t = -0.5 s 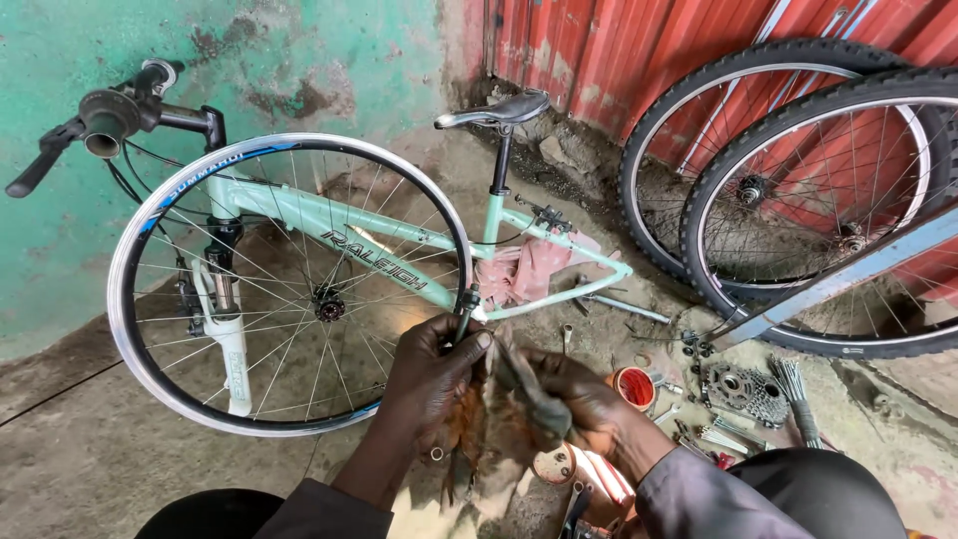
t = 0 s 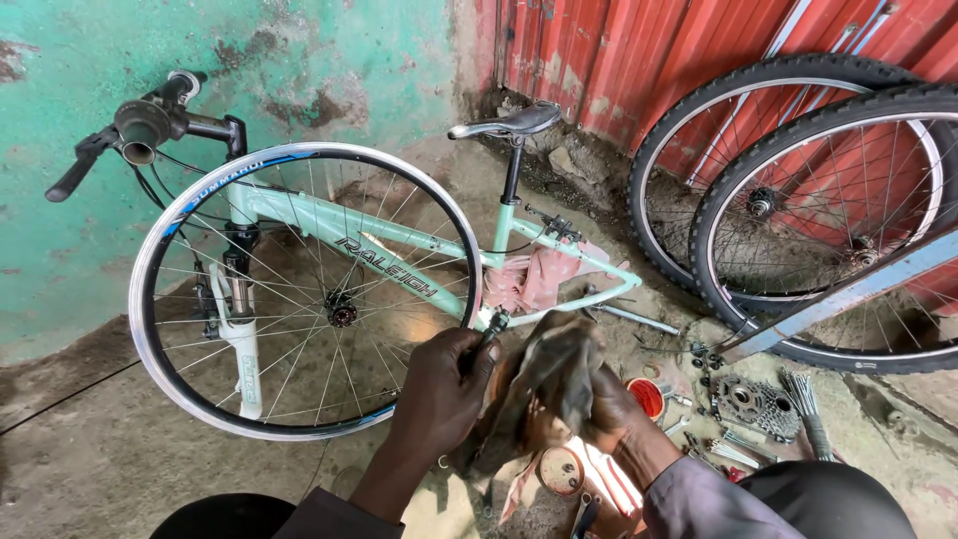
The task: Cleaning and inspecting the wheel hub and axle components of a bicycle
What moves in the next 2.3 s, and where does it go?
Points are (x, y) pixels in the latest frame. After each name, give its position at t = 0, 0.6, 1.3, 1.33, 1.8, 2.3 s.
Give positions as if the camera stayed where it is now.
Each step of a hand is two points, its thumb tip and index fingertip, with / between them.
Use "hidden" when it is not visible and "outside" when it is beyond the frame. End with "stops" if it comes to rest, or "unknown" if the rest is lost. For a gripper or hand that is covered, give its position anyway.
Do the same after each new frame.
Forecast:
dirty brown rag: (542, 386) (533, 364) (553, 364) (552, 364) (526, 375) (526, 375)
metal wheel axle with cone nut: (489, 335) (496, 345) (497, 354) stops
left hand: (491, 356)/(491, 358) (496, 378)/(494, 373) (493, 369)/(494, 352) (493, 368)/(493, 354) (502, 375)/(497, 387) (501, 377)/(501, 380)
right hand: (539, 387)/(521, 369) (526, 371)/(513, 360) (554, 367)/(544, 358) (553, 363)/(547, 356) (533, 358)/(516, 340) (523, 355)/(511, 342)

